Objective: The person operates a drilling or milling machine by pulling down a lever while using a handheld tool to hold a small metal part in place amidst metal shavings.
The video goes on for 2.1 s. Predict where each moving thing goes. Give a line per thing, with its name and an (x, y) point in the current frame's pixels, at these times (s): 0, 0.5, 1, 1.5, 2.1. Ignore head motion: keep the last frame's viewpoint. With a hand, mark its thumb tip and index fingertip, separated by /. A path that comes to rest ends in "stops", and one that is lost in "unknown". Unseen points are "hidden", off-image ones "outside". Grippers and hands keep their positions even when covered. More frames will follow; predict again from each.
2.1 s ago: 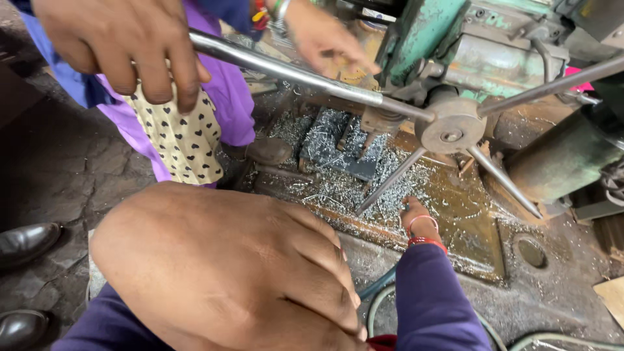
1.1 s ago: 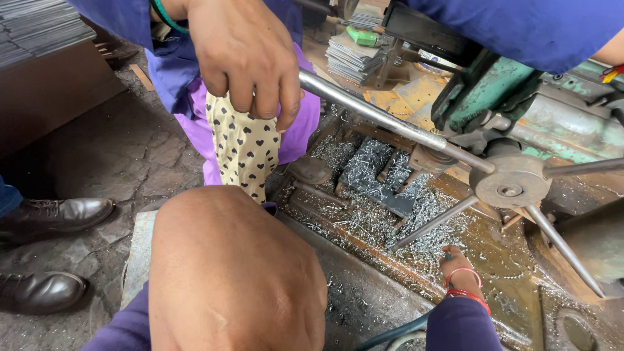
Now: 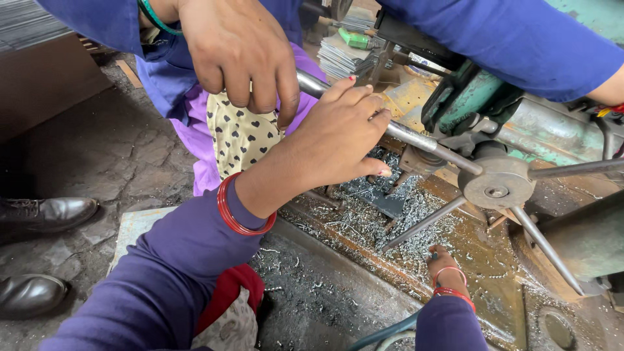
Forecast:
spoked steel feed wheel with long lever: (497, 182) (491, 181) (493, 180) (496, 196) (499, 212)
blue-green coolant hose: (384, 333) (384, 336) (365, 332) (359, 322) (432, 268)
left hand: (388, 175)/(390, 109) (361, 139)/(367, 111) (362, 127)/(359, 110) unknown
right hand: (426, 258)/(430, 249) (433, 260)/(435, 250) (422, 252)/(427, 243) (403, 237)/(406, 236) (404, 233)/(407, 233)

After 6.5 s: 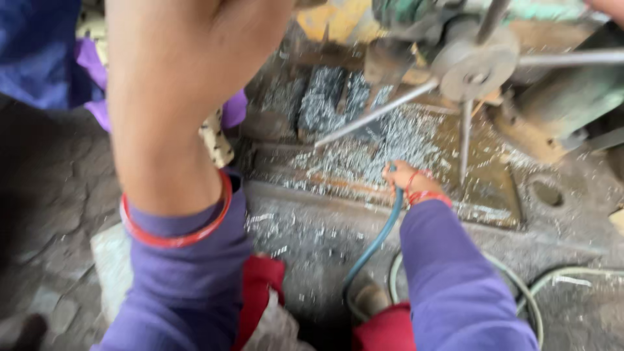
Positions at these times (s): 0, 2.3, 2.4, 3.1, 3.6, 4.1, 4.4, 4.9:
blue-green coolant hose: (368, 253) (352, 228) (352, 227) (347, 228) (322, 222) stops
right hand: (384, 174)/(387, 170) (365, 153)/(367, 151) (365, 153)/(367, 151) (365, 158)/(366, 155) (346, 154)/(350, 154) stops

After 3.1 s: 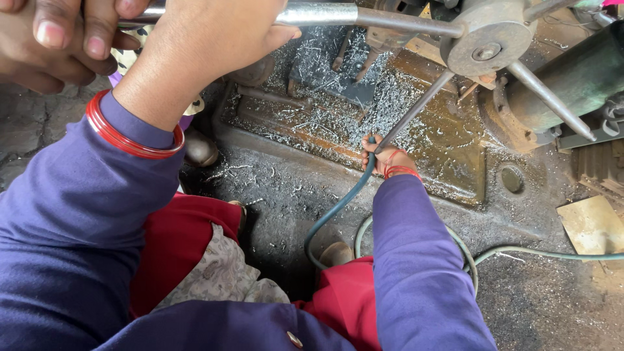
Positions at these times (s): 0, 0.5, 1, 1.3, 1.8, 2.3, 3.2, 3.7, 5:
spoked steel feed wheel with long lever: (487, 40) (494, 46) (499, 47) (498, 47) (496, 45) (490, 41) (490, 42) stops
blue-green coolant hose: (332, 212) (308, 203) (306, 205) (305, 204) (305, 204) (306, 203) (311, 206) (337, 210) (332, 215)
left hand: (289, 32)/(258, 12) (298, 42)/(272, 16) (293, 47)/(265, 25) (291, 51)/(266, 30) (288, 53)/(268, 34) (295, 47)/(266, 26) (289, 48)/(261, 27) (289, 53)/(263, 33) (284, 44)/(262, 34)
right hand: (360, 143)/(361, 141) (340, 137)/(344, 138) (337, 138)/(340, 138) (337, 137)/(340, 138) (336, 137)/(340, 137) (338, 137)/(343, 136) (341, 138)/(344, 141) (355, 130)/(359, 140) (352, 146)/(355, 148)

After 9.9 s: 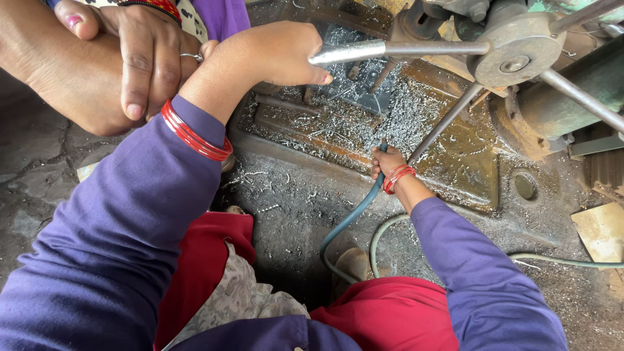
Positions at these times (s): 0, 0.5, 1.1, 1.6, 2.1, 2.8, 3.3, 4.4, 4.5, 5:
left hand: (324, 82)/(304, 64) (323, 83)/(301, 63) (324, 82)/(304, 66) (323, 84)/(303, 68) (324, 85)/(303, 70) (326, 87)/(306, 71) (320, 83)/(299, 66) (305, 59)/(304, 61) stops

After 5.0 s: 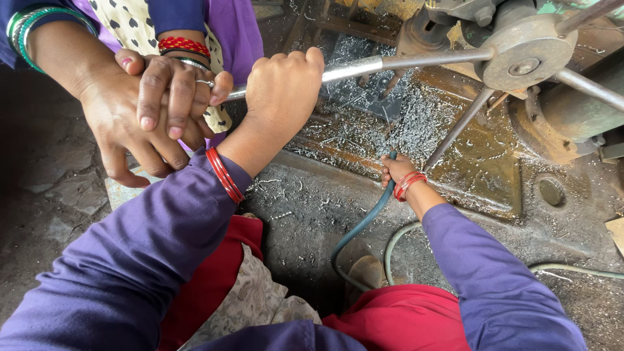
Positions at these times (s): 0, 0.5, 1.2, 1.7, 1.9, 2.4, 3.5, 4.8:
left hand: (305, 72)/(303, 73) (334, 82)/(319, 75) (332, 82)/(316, 78) (333, 82)/(315, 78) (333, 80)/(316, 77) (336, 78)/(318, 71) (332, 79)/(321, 66) (334, 87)/(319, 74)

